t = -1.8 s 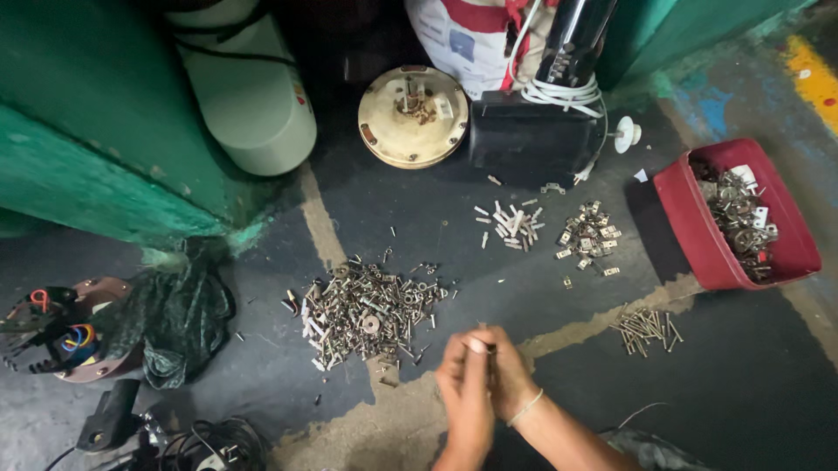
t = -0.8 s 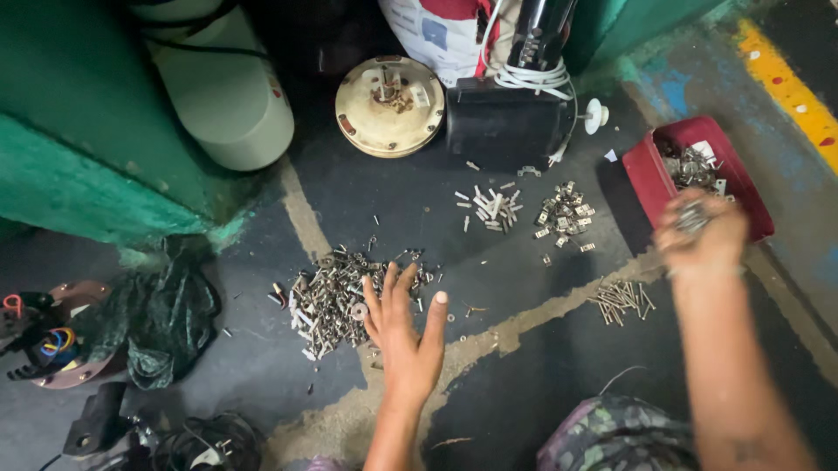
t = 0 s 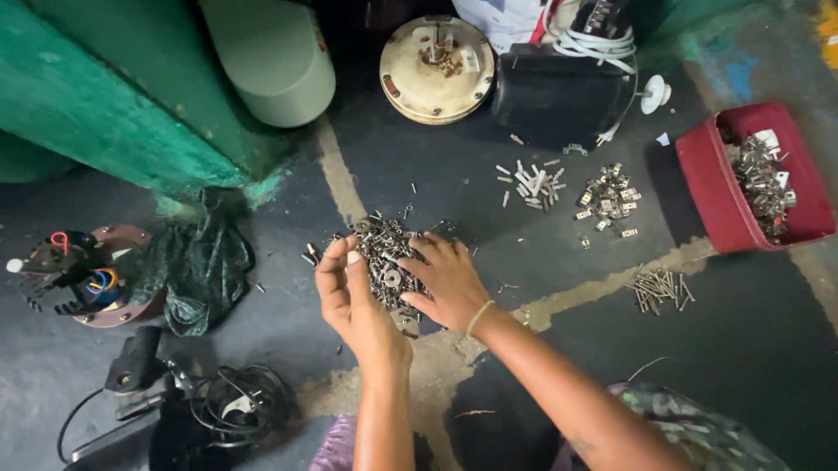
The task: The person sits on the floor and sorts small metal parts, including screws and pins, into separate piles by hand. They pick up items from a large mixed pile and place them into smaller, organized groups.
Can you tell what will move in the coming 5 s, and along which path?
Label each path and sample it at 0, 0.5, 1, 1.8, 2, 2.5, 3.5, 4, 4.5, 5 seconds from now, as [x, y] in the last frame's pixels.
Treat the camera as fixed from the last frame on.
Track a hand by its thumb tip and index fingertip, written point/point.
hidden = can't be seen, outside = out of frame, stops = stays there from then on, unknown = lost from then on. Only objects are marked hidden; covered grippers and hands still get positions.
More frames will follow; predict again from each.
batch of mixed screws and washers: [439, 275] [498, 272] stops
left hand: [352, 259]/[346, 243] [382, 252]/[377, 239] [473, 275]/[471, 270] [475, 290]/[471, 281] [501, 313]/[501, 300] [477, 279]/[482, 278] [491, 321]/[484, 318] [478, 290]/[476, 295] [464, 285]/[487, 289] [455, 275]/[476, 276]
right hand: [406, 297]/[405, 261] [535, 303]/[531, 283] [531, 290]/[531, 281] [514, 292]/[516, 288] [513, 286]/[515, 283] [513, 305]/[517, 300] [527, 289]/[530, 281] [520, 329]/[525, 322] [532, 261]/[533, 247] [537, 273]/[548, 270]

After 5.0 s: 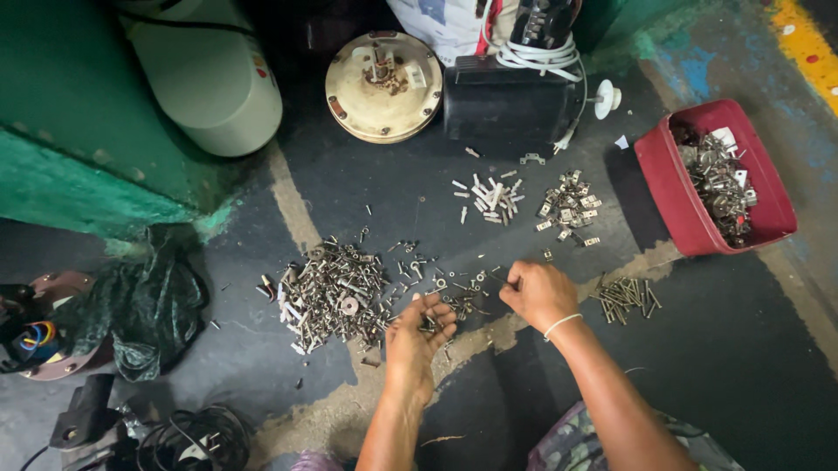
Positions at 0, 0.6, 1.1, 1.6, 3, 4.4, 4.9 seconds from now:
short silver metal pin: hidden hidden hidden hidden hidden [512, 250] [531, 267]
right hand: [503, 289]/[515, 286] [496, 278]/[504, 258] [461, 318]/[460, 310] [507, 290]/[500, 278] [510, 264]/[509, 238] [525, 286]/[521, 250] [539, 284]/[537, 264]

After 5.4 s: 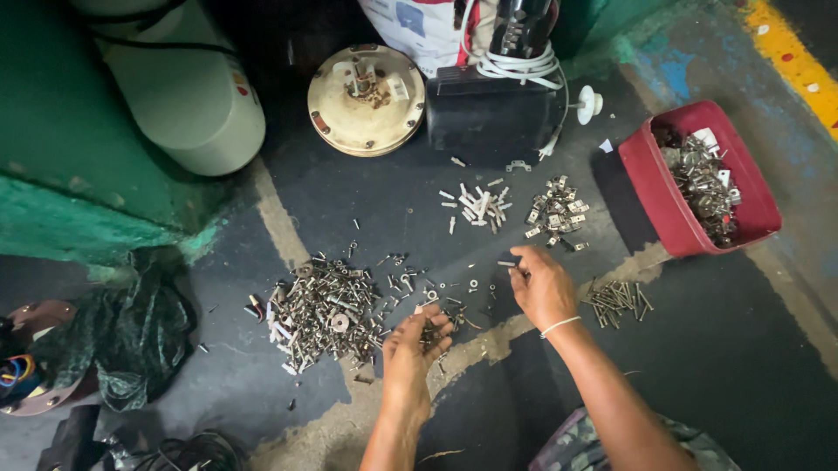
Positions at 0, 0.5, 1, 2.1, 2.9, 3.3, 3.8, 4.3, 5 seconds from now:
handful of small dark screws: [428, 334] [426, 336] [427, 334] [426, 334] [441, 346] [427, 341] [428, 342] [402, 344] [402, 346]
short silver metal pin: [507, 263] [509, 265] [497, 241] stops
left hand: [418, 313]/[437, 311] [416, 312]/[436, 310] [419, 311]/[436, 310] [417, 311]/[434, 309] [428, 323]/[451, 321] [414, 318]/[435, 316] [413, 319]/[435, 311] [389, 313]/[406, 325] [387, 313]/[402, 338]
right hand: [514, 270]/[517, 253] [522, 279]/[522, 278] [488, 298]/[493, 290] [507, 299]/[508, 288] [472, 316]/[471, 304] [486, 317]/[489, 306] [454, 345]/[447, 316] [479, 318]/[468, 307] [492, 302]/[487, 288]

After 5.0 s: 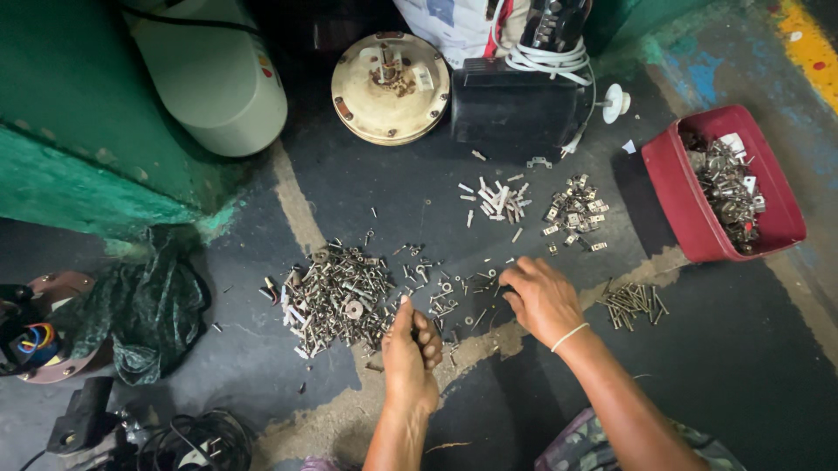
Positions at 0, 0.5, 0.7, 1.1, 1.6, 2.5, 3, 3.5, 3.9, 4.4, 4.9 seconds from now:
handful of small dark screws: [418, 336] [420, 335] [420, 334] [433, 333] [434, 331] [406, 327] [401, 322] [410, 324] [416, 325] [428, 328] [428, 329]
left hand: [403, 302]/[417, 328] [407, 301]/[420, 324] [408, 301]/[421, 324] [417, 308]/[440, 311] [421, 306]/[441, 302] [387, 301]/[411, 301] [382, 297]/[405, 294] [393, 299]/[414, 297] [402, 301]/[422, 298] [414, 304]/[437, 300] [414, 305]/[435, 301]
right hand: [508, 297]/[505, 282] [502, 299]/[504, 279] [506, 301]/[509, 293] [496, 286]/[503, 275] [490, 296]/[490, 282] [447, 385]/[436, 376] [479, 315]/[465, 302] [491, 301]/[489, 290] [488, 306]/[492, 300] [486, 301]/[481, 282] [498, 301]/[504, 296]

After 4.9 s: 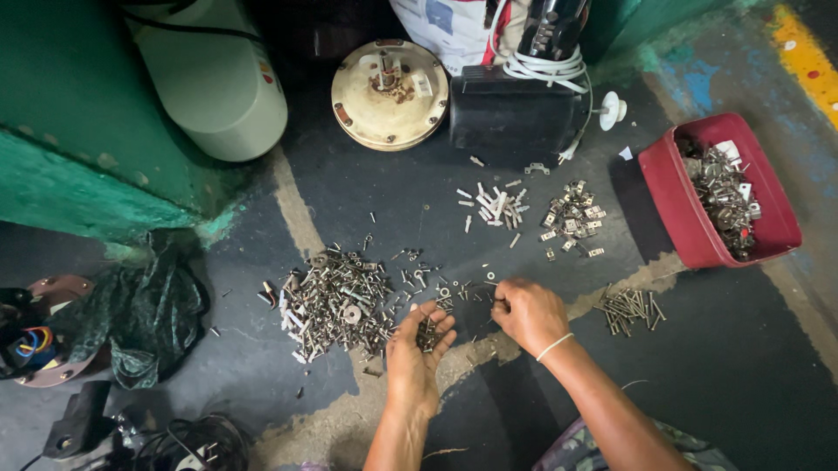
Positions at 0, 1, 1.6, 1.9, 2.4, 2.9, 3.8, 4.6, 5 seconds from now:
handful of small dark screws: [427, 334] [433, 337] [429, 337] [427, 337] [427, 337] [366, 333] [307, 346] [324, 340] [428, 333]
batch of mixed screws and washers: [454, 290] [454, 290] [454, 290] [454, 290] [454, 290] [431, 308] [373, 338] hidden hidden
left hand: [413, 310]/[434, 306] [419, 311]/[442, 308] [415, 312]/[438, 308] [414, 310]/[437, 307] [416, 313]/[435, 306] [342, 300]/[362, 315] [271, 322]/[295, 327] [293, 315]/[314, 321] [413, 302]/[439, 303]
right hand: [496, 306]/[502, 301] [488, 315]/[496, 309] [512, 304]/[515, 289] [501, 331]/[504, 324] [468, 351]/[469, 335] [435, 366]/[446, 287] [397, 378]/[388, 322] [430, 305]/[455, 312] [435, 308]/[446, 319]

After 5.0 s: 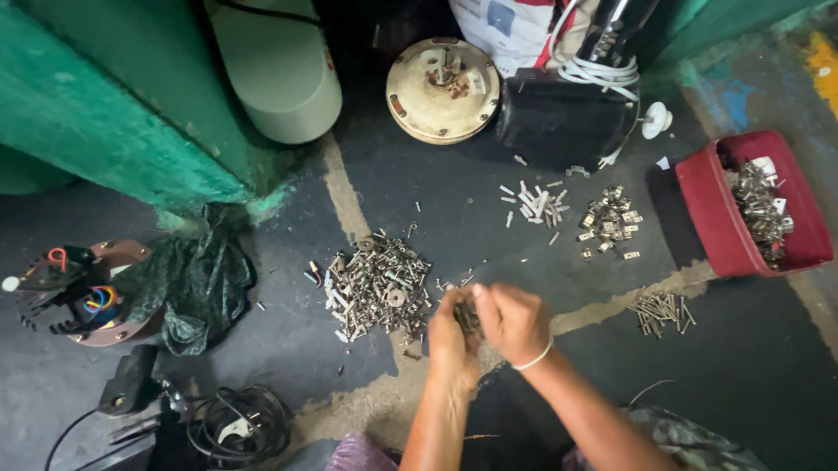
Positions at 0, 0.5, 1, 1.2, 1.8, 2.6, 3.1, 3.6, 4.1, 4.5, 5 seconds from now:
handful of small dark screws: [465, 315] [454, 318] [390, 314] [376, 314] [344, 316] [358, 318] [360, 312] [362, 313] [360, 316] [380, 310] [464, 312]
small cluster of tiny screws: hidden hidden [483, 307] [483, 307] [491, 306] [504, 305] [487, 302] [487, 302] [482, 282] [491, 291] [482, 296]
left hand: [451, 285]/[476, 287] [434, 284]/[452, 295] [355, 282]/[379, 297] [338, 285]/[364, 298] [302, 292]/[328, 301] [318, 291]/[342, 300] [322, 286]/[344, 298] [323, 287]/[346, 297] [322, 290]/[345, 300] [348, 283]/[368, 294] [440, 287]/[463, 287]
right hand: [478, 289]/[487, 301] [496, 291]/[496, 296] [483, 338]/[528, 290] [459, 323]/[497, 272] [412, 280]/[407, 253] [431, 286]/[425, 259] [570, 246]/[578, 233] [473, 345]/[494, 271] [464, 264]/[470, 262] [473, 277]/[487, 288] [476, 266]/[481, 289]

